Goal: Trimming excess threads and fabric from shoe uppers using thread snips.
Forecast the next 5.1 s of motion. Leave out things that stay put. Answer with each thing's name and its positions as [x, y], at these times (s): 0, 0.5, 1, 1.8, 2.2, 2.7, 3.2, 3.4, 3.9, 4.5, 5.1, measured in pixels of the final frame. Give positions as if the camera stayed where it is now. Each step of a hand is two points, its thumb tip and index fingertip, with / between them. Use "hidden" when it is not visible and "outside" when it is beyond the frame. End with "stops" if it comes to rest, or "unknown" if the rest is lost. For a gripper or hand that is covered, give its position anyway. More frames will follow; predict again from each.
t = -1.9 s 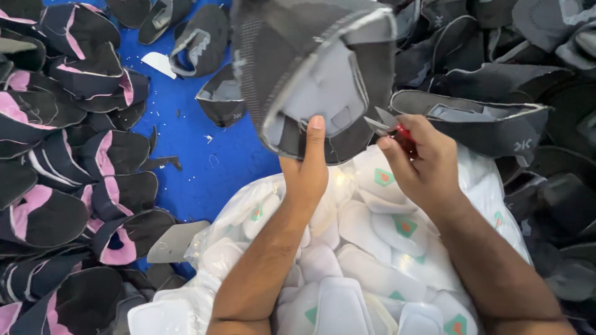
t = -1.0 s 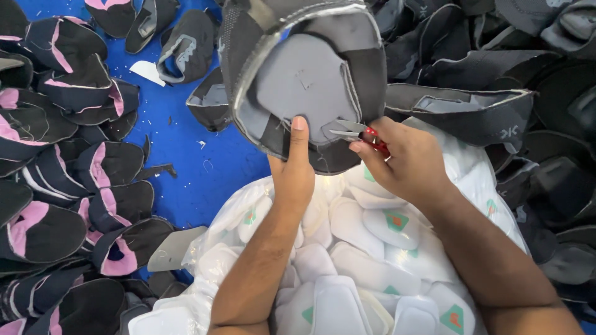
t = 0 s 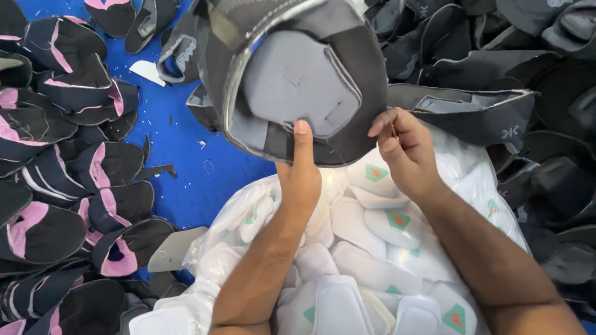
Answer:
red-handled thread snips: [391, 128] [372, 133] [372, 127] [365, 138] [411, 120] [390, 151] [386, 148] [361, 190] [405, 142] [367, 193] [429, 123]
dark shoe upper with grey lining: [293, 79] [313, 85] [320, 80] [329, 81] [295, 79] [310, 81] [314, 75] [285, 76] [295, 81] [282, 84] [351, 108]
left hand: [301, 125]/[300, 106] [315, 130]/[314, 114] [305, 128]/[304, 109] [315, 131]/[321, 114] [293, 127]/[294, 104] [309, 128]/[321, 108] [325, 130]/[336, 124] [293, 122]/[296, 106] [316, 127]/[313, 107] [286, 121]/[290, 113] [290, 121]/[327, 99]
right hand: [383, 138]/[378, 135] [360, 145]/[381, 138] [375, 136]/[377, 141] [355, 151]/[377, 149] [394, 131]/[385, 126] [359, 147]/[362, 143] [356, 151]/[359, 147] [344, 204]/[344, 199] [365, 157]/[379, 132] [357, 198]/[362, 198] [391, 124]/[382, 110]

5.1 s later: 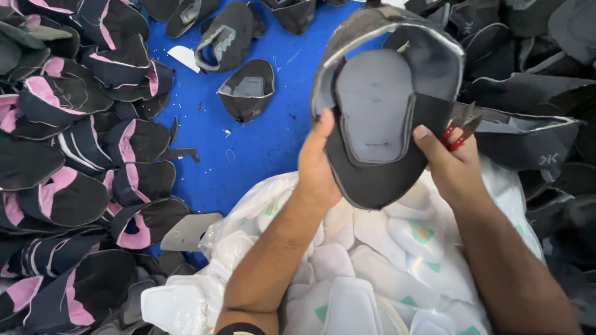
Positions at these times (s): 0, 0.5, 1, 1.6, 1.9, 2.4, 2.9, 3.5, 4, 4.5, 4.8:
red-handled thread snips: [459, 131] [439, 138] [465, 132] [447, 141] [440, 144] [405, 135] [401, 139] [401, 140] [406, 138] [409, 134] [411, 135]
dark shoe upper with grey lining: [384, 107] [364, 115] [331, 102] [336, 97] [373, 88] [321, 78] [340, 83] [351, 80] [311, 77] [319, 77] [322, 79]
left hand: [325, 112]/[361, 96] [324, 105]/[353, 94] [298, 114]/[300, 94] [303, 109]/[312, 82] [357, 123]/[375, 105] [351, 130]/[333, 94] [357, 140]/[350, 105] [368, 146]/[357, 108] [342, 127]/[327, 94] [352, 130]/[337, 93] [351, 131]/[337, 95]
right hand: [421, 128]/[413, 114] [406, 138]/[397, 128] [422, 129]/[436, 127] [415, 149]/[405, 142] [408, 147]/[407, 153] [406, 142]/[407, 141] [397, 151]/[405, 151] [392, 152]/[405, 151] [398, 146]/[411, 139] [394, 143]/[414, 129] [396, 145]/[415, 129]

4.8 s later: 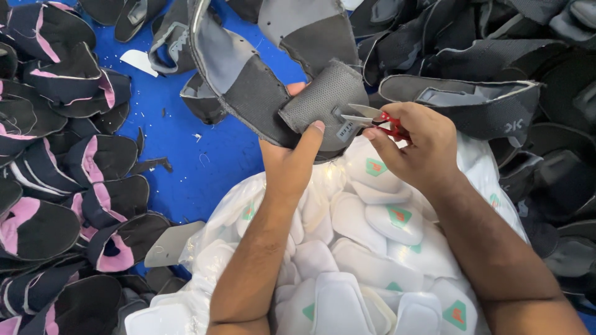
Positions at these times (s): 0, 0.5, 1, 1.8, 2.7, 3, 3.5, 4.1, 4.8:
red-handled thread snips: [380, 121] [375, 126] [396, 124] [376, 134] [400, 116] [394, 150] [370, 146] [381, 120] [424, 101]
dark shoe upper with grey lining: [279, 74] [289, 76] [293, 76] [253, 79] [269, 77] [282, 73] [278, 70] [269, 66] [285, 76]
left hand: [317, 125]/[298, 89] [320, 132]/[305, 93] [319, 135]/[306, 96] [318, 127]/[290, 94] [315, 120]/[300, 96] [333, 125]/[312, 100] [327, 120]/[305, 93] [321, 118]/[302, 90] [325, 119]/[309, 92]
right hand: [366, 133]/[383, 115] [364, 138]/[382, 120] [385, 135]/[395, 135] [364, 144]/[380, 133] [402, 129]/[396, 133] [364, 149]/[380, 122] [375, 149]/[370, 136] [372, 132]/[389, 122] [425, 115]/[416, 118]

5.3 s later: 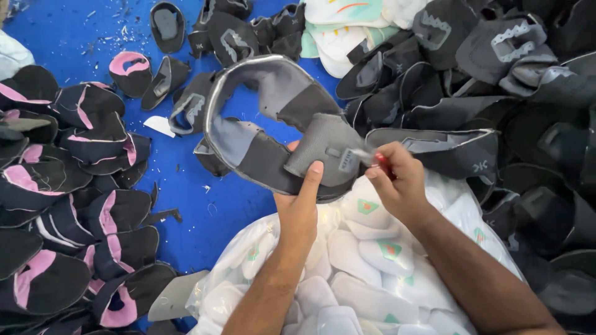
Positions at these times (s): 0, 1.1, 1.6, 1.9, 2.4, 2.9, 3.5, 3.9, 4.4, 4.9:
red-handled thread snips: [376, 160] [407, 142] [384, 160] [391, 154] [407, 144] [411, 147] [399, 144] [415, 144] [385, 180] [364, 193]
dark shoe upper with grey lining: [282, 128] [324, 140] [319, 146] [324, 145] [290, 144] [340, 151] [332, 151] [317, 151] [366, 144] [345, 139]
left hand: [317, 164]/[303, 144] [282, 152]/[301, 133] [291, 169]/[301, 139] [315, 161]/[296, 135] [287, 164]/[270, 144] [312, 159]/[299, 132] [286, 154]/[315, 134] [273, 152]/[289, 138] [338, 171]/[333, 146] [324, 169]/[298, 146]
right hand: [364, 169]/[371, 162] [388, 166]/[381, 147] [364, 168]/[368, 130] [370, 161]/[371, 158] [390, 145]/[386, 152] [386, 154]/[376, 147] [381, 153]/[369, 145] [385, 153]/[387, 138] [381, 177]/[372, 166] [365, 191]/[354, 183]

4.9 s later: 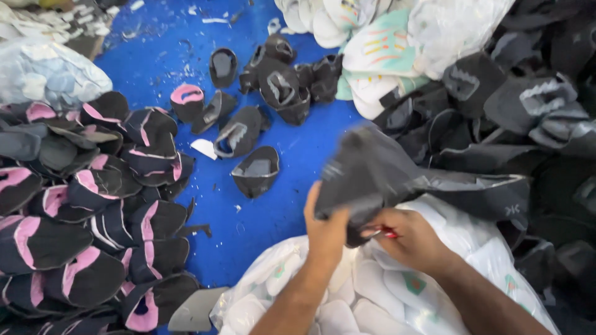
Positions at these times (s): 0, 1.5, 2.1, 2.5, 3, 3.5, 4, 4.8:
red-handled thread snips: [384, 233] [378, 214] [394, 214] [390, 214] [406, 213] [403, 236] [397, 214] [440, 204]
dark shoe upper with grey lining: [368, 181] [352, 193] [356, 193] [365, 192] [368, 194] [377, 197] [369, 194] [364, 195]
left hand: [346, 207]/[324, 184] [324, 203]/[329, 194] [332, 209]/[339, 204] [341, 215]/[342, 207] [341, 219]/[341, 215] [349, 229]/[352, 219] [343, 217]/[348, 216] [318, 206]/[349, 191]
right hand: [384, 231]/[374, 222] [369, 224]/[387, 218] [390, 220]/[398, 225] [379, 217]/[397, 208] [401, 220]/[406, 226] [382, 233]/[393, 227] [389, 224]/[400, 231] [404, 206]/[402, 199]

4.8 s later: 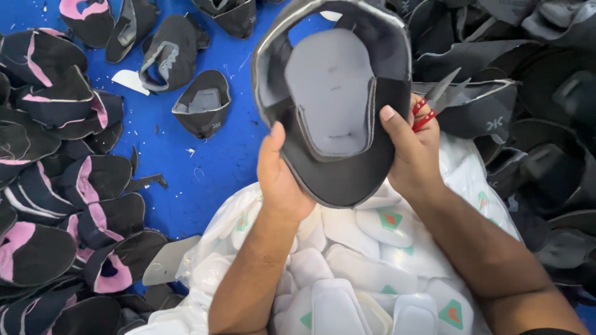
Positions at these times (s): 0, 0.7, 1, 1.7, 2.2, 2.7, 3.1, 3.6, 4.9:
red-handled thread snips: [430, 105] [421, 116] [417, 125] [424, 115] [456, 104] [515, 80] [485, 77] [393, 79] hidden
dark shoe upper with grey lining: [333, 102] [330, 124] [339, 119] [345, 115] [351, 115] [389, 168] hidden hidden hidden
dark shoe upper with grey eyelet trim: hidden hidden hidden hidden hidden [318, 111] [318, 111] [318, 111] [353, 28]
left hand: [273, 124]/[313, 99] [259, 149]/[324, 108] [279, 182]/[337, 119] [271, 149]/[331, 108] [281, 120]/[282, 98] [327, 132]/[337, 128] [305, 115]/[307, 101] [331, 118]/[329, 108] [320, 121]/[320, 113]
right hand: [385, 112]/[382, 102] [379, 126]/[370, 105] [380, 130]/[353, 112] [390, 119]/[371, 103] [488, 91]/[452, 124] [508, 74]/[472, 110] [462, 70]/[452, 104] [369, 78]/[359, 72] [396, 19]/[399, 41]

